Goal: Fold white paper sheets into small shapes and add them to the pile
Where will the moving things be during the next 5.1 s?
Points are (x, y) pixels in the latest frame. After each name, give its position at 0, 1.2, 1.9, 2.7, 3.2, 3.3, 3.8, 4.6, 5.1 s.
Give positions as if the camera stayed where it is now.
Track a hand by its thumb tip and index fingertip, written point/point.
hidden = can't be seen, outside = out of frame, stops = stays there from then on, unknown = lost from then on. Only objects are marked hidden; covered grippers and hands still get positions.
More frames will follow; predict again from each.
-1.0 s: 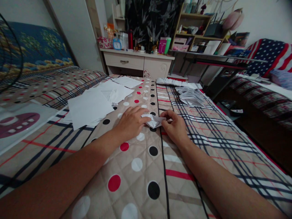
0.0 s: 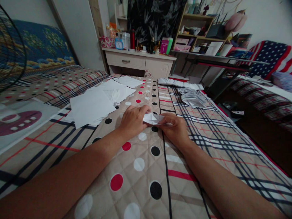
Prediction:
small folded white paper boat: (153, 119) (155, 119) (157, 115) (161, 115) (161, 116) (161, 116) (162, 115) (162, 118) (161, 119)
left hand: (150, 122)/(151, 112) (154, 122)/(153, 117) (155, 120)/(151, 112) (156, 117)/(154, 112) (156, 117)/(155, 114) (157, 116)/(155, 115) (152, 118)/(151, 108) (152, 118)/(150, 123) (155, 122)/(153, 116)
right hand: (157, 124)/(159, 126) (158, 122)/(162, 119) (160, 118)/(165, 120) (159, 118)/(162, 120) (159, 120)/(162, 119) (159, 119)/(162, 118) (160, 118)/(166, 120) (159, 121)/(162, 123) (157, 122)/(160, 122)

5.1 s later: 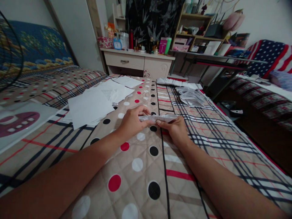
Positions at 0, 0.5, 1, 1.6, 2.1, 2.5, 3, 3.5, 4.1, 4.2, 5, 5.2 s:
small folded white paper boat: (159, 119) (156, 119) (155, 116) (153, 115) (153, 117) (153, 120) (155, 122) (157, 120) (154, 120) (153, 121) (151, 126) (151, 126)
left hand: (153, 122)/(151, 116) (152, 125)/(153, 122) (149, 117)/(145, 119) (141, 107)/(136, 113) (143, 109)/(139, 115) (151, 110)/(149, 111) (152, 116)/(151, 117) (154, 117)/(156, 116) (154, 119)/(154, 118) (153, 119)/(153, 119) (153, 120)/(151, 123) (151, 120)/(150, 124)
right hand: (156, 122)/(158, 122) (160, 116)/(161, 123) (166, 115)/(167, 120) (155, 120)/(162, 104) (154, 121)/(153, 114) (155, 120)/(155, 123) (157, 115)/(155, 126) (158, 119)/(156, 117) (156, 119)/(154, 119) (155, 119)/(153, 119) (154, 122)/(155, 124) (153, 123)/(155, 125)

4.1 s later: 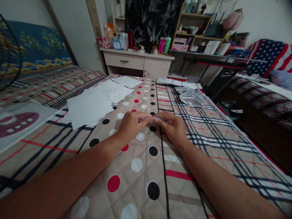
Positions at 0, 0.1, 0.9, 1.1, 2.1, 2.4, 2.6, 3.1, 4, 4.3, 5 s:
small folded white paper boat: (153, 120) (153, 121) (151, 126) (150, 126) (151, 122) (150, 120) (152, 117) (154, 116) (190, 103) (191, 101) (192, 99)
left hand: (153, 119)/(153, 117) (153, 119)/(153, 118) (152, 120)/(150, 123) (150, 120)/(149, 124) (146, 119)/(148, 117) (142, 117)/(143, 117) (139, 115)/(140, 114) (144, 115)/(145, 114) (147, 117)/(147, 114) (146, 117)/(147, 116) (145, 118)/(147, 118)
right hand: (155, 119)/(153, 118) (155, 118)/(152, 119) (154, 122)/(155, 124) (153, 123)/(154, 125) (157, 116)/(156, 118) (157, 119)/(157, 116) (162, 117)/(162, 117) (161, 118)/(162, 113) (202, 107)/(201, 106) (202, 105)/(200, 105) (200, 106)/(200, 103)

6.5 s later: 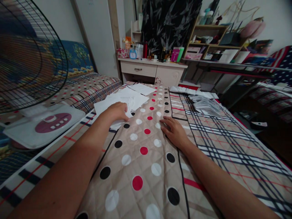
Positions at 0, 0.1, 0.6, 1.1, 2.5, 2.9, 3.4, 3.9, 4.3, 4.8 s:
white paper sheet with printed side: (106, 108) (106, 107) (137, 112) (157, 141) (169, 121) (166, 121) (166, 120) (168, 115) (169, 118) (170, 119)
left hand: (128, 120)/(127, 113) (128, 119)/(126, 113) (143, 105)/(143, 105) (150, 106)/(146, 108) (159, 131)/(154, 132) (156, 124)/(148, 129) (155, 125)/(151, 124) (155, 118)/(153, 122) (155, 116)/(153, 118) (156, 117)/(153, 119)
right hand: (162, 127)/(160, 122) (162, 127)/(160, 122) (164, 123)/(168, 110) (166, 125)/(166, 111) (181, 130)/(176, 136) (176, 124)/(179, 126) (176, 123)/(182, 127) (184, 116)/(182, 119) (183, 116)/(183, 123) (185, 116)/(185, 121)

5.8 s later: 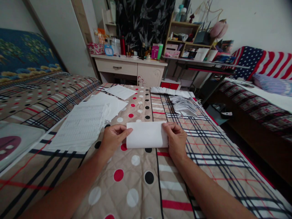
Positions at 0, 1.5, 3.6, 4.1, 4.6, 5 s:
white paper sheet with printed side: (147, 135) (147, 137) (144, 142) stops
right hand: (165, 124)/(166, 130) (162, 125)/(166, 132) (99, 177)/(126, 131) (144, 170)/(153, 140) (152, 166)/(148, 145) (147, 165)/(153, 140)

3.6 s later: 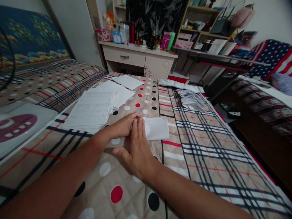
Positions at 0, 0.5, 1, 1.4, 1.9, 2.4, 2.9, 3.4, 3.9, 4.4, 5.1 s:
white paper sheet with printed side: (151, 128) (151, 130) (149, 128) (151, 129) (153, 130) (150, 129) (148, 128) (144, 129) (148, 134) (149, 126) (148, 124)
right hand: (110, 154)/(135, 117) (149, 155)/(159, 129) (156, 153)/(154, 133) (152, 151)/(159, 129) (112, 150)/(129, 120) (146, 145)/(153, 122) (151, 139)/(150, 130) (161, 132)/(152, 130) (162, 140)/(150, 138) (159, 133)/(158, 139) (158, 125)/(160, 128)

